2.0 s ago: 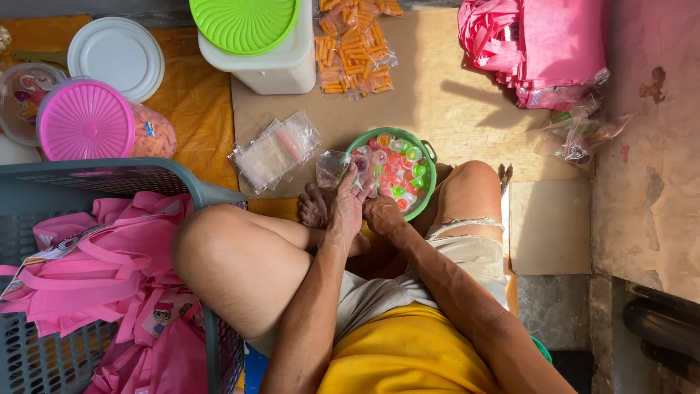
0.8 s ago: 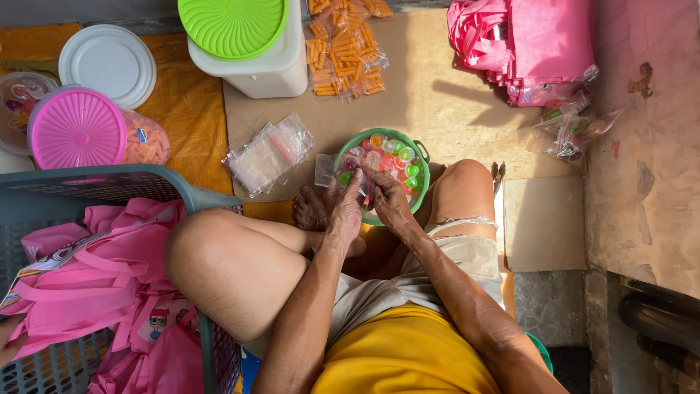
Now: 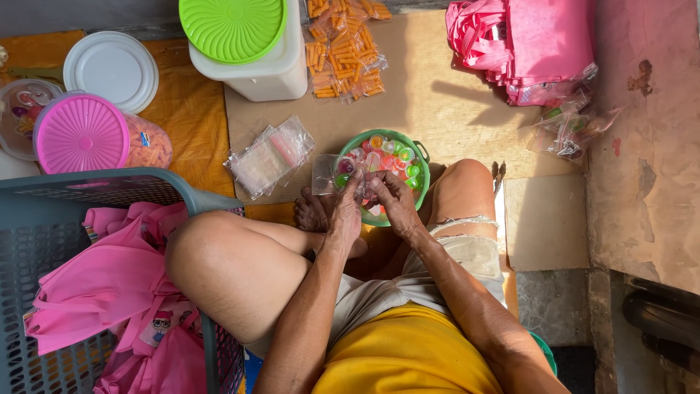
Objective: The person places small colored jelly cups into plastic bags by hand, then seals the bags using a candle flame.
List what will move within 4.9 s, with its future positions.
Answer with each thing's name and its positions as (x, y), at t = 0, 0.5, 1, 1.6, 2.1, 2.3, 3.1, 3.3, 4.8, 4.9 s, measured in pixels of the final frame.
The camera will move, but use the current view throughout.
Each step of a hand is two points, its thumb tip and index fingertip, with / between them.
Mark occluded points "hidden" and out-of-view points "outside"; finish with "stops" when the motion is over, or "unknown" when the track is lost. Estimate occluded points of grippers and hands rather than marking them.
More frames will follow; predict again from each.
clear plastic bag for jelly cups: (340, 176) (400, 201) (390, 196) (390, 199) (391, 201) (389, 199) (394, 199) (395, 197) (576, 124) (576, 124)
green jelly cup: (342, 181) (410, 205) (401, 207) (400, 208) (400, 207) (400, 206) (406, 202) (409, 200) hidden hidden
purple jelly cup: (346, 166) (390, 201) (381, 203) (384, 205) (386, 207) (383, 207) hidden hidden hidden hidden
left hand: (341, 167)/(348, 163) (396, 183)/(399, 171) (379, 178)/(380, 186) (380, 182)/(381, 190) (389, 179)/(387, 190) (382, 180)/(381, 190) (386, 194)/(375, 177) (383, 192)/(373, 179) (294, 151)/(279, 158) (295, 148)/(277, 154)
right hand: (371, 179)/(365, 183) (409, 182)/(416, 177) (413, 183)/(422, 173) (408, 181)/(420, 174) (403, 183)/(417, 175) (406, 183)/(419, 176) (414, 181)/(428, 176) (421, 179)/(432, 175) (453, 180)/(468, 164) (453, 180)/(468, 164)

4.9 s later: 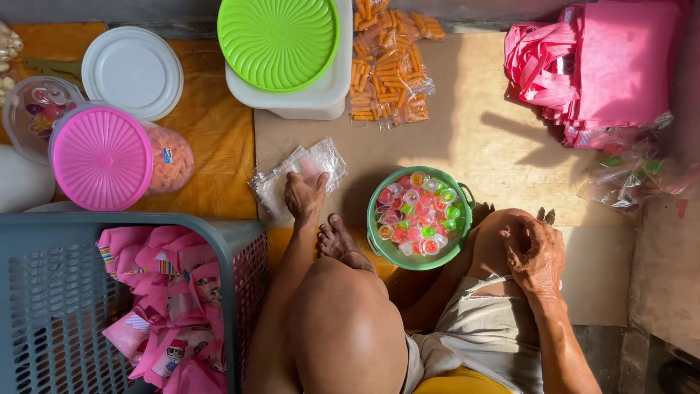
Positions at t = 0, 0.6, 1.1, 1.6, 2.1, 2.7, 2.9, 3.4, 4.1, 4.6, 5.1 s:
clear plastic bag for jelly cups: hidden hidden (266, 182) (355, 258) (396, 252) (407, 253) (403, 254) (419, 240) (425, 251) (427, 251) (432, 262)
left hand: (326, 175)/(305, 179) (300, 175)/(294, 184) (274, 185)/(252, 179) (372, 283)/(344, 276) (430, 275)/(408, 269) (442, 277)/(428, 273) (430, 268)/(417, 269) (432, 272)/(387, 244) (423, 281)/(420, 256) (422, 276)/(422, 252) (417, 271)/(422, 255)
right hand: (501, 235)/(519, 220) (504, 235)/(523, 220) (500, 240)/(510, 222) (408, 275)/(360, 272) (470, 247)/(438, 241) (456, 258)/(450, 247) (459, 258)/(453, 248) (433, 261)/(446, 249) (425, 264)/(431, 260) (424, 266)/(434, 260) (456, 257)/(449, 244)

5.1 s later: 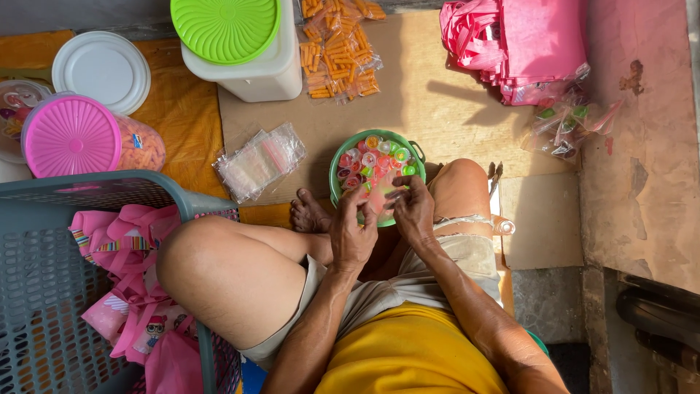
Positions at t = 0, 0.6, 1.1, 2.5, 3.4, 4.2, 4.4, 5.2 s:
clear plastic bag for jelly cups: (378, 197) (339, 199) (343, 199) (322, 192) (321, 193) (320, 186) (323, 187) (324, 190)
green jelly cup: hidden hidden hidden hidden (336, 191) (331, 176) (321, 175) (324, 178)
left hand: (364, 202)/(364, 185) (330, 187)/(337, 184) (356, 190)/(343, 184) (343, 177)/(334, 173) (330, 175)/(324, 173) (336, 180)/(339, 174) (325, 179)/(329, 171) (327, 180)/(333, 175)
right hand: (403, 195)/(394, 182) (369, 211)/(366, 192) (369, 193)/(368, 180) (368, 215)/(369, 214) (379, 209)/(380, 210) (348, 199)/(346, 197) (363, 185)/(364, 177) (374, 190)/(385, 173)

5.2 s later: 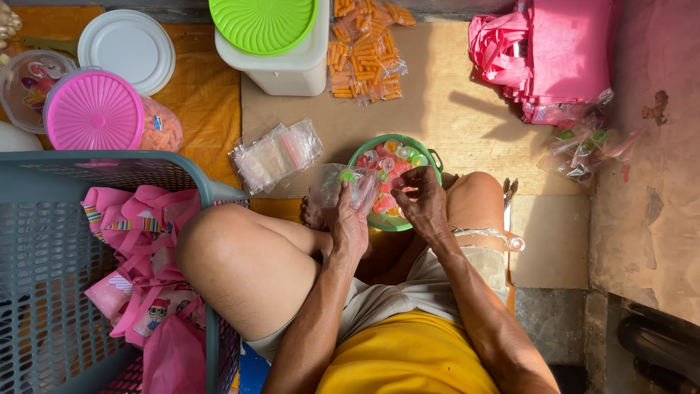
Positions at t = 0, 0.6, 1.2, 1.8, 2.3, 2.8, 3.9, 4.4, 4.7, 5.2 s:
clear plastic bag for jelly cups: (345, 188) (342, 190) (349, 185) (348, 186) (418, 225) (410, 208) stops
green jelly cup: (347, 176) (346, 178) (345, 174) (343, 175) (416, 244) hidden hidden hidden hidden hidden
red jelly cup: hidden (381, 188) (366, 180) (360, 181) (414, 226) hidden hidden hidden hidden hidden
left hand: (350, 178)/(354, 174) (355, 177)/(350, 171) (366, 180)/(338, 178) (362, 180)/(342, 178) (415, 206)/(420, 211) (416, 200)/(416, 200) (410, 200)/(411, 208) (421, 208)/(406, 193) (421, 212)/(406, 193) (407, 211)/(393, 199)
right hand: (393, 193)/(406, 177) (391, 190)/(396, 184) (381, 198)/(377, 195) (414, 179)/(395, 185) (429, 198)/(446, 170) (444, 195)/(455, 189) (434, 198)/(450, 191) (429, 206)/(444, 199) (434, 206)/(449, 204) (448, 204)/(463, 202)

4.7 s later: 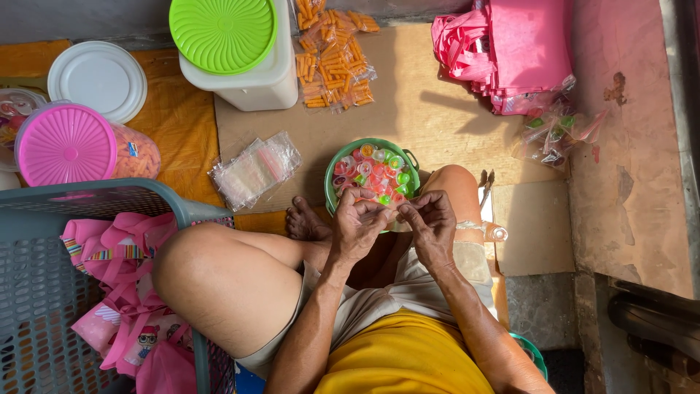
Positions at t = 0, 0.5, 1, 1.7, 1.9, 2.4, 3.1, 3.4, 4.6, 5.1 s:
clear plastic bag for jelly cups: (392, 216) (393, 214) (385, 215) (537, 149) stops
clear plastic bag for jelly cups: hidden hidden hidden hidden hidden hidden (244, 149) (290, 143) (344, 195) (346, 193)
left hand: (391, 212)/(376, 195) (378, 212)/(364, 203) (365, 208)/(356, 202) (220, 148)/(219, 146) (268, 169)/(261, 170) (262, 175)/(262, 170) (264, 156)/(253, 165) (285, 140)/(271, 143) (336, 210)/(342, 213) (334, 199)/(331, 200)
right hand: (404, 206)/(418, 202) (417, 202)/(431, 198) (419, 199)/(425, 197) (496, 201)/(500, 201) (472, 187)/(476, 190) (468, 182)/(471, 186) (411, 179)/(417, 173) (308, 146)/(316, 143) (352, 197)/(356, 200) (360, 202)/(364, 200)

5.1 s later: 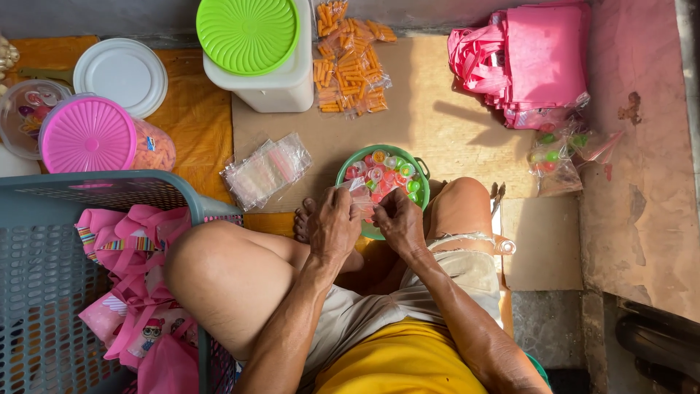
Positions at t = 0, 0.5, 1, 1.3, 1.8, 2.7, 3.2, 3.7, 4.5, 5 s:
clear plastic bag for jelly cups: (362, 198) (342, 184) (323, 173) (327, 175) (335, 174) (327, 165) stops
green jelly cup: hidden hidden hidden hidden hidden (366, 194) (353, 185) (344, 187) (322, 177) hidden
left hand: (350, 204)/(347, 205) (337, 156)/(347, 157) (314, 162)/(323, 159) (326, 169)/(328, 164) (335, 168)/(333, 167) (334, 165)/(331, 160) (348, 167)/(337, 158) (350, 169)/(348, 170) (337, 165)/(331, 160) (346, 167)/(338, 160)
right hand: (375, 208)/(379, 207) (355, 186)/(351, 182) (359, 165)/(360, 168) (358, 207)/(355, 203) (356, 193)/(353, 200) (363, 203)/(363, 190) (360, 196)/(358, 181) (349, 184)/(348, 179) (359, 201)/(368, 182) (354, 193)/(360, 176)

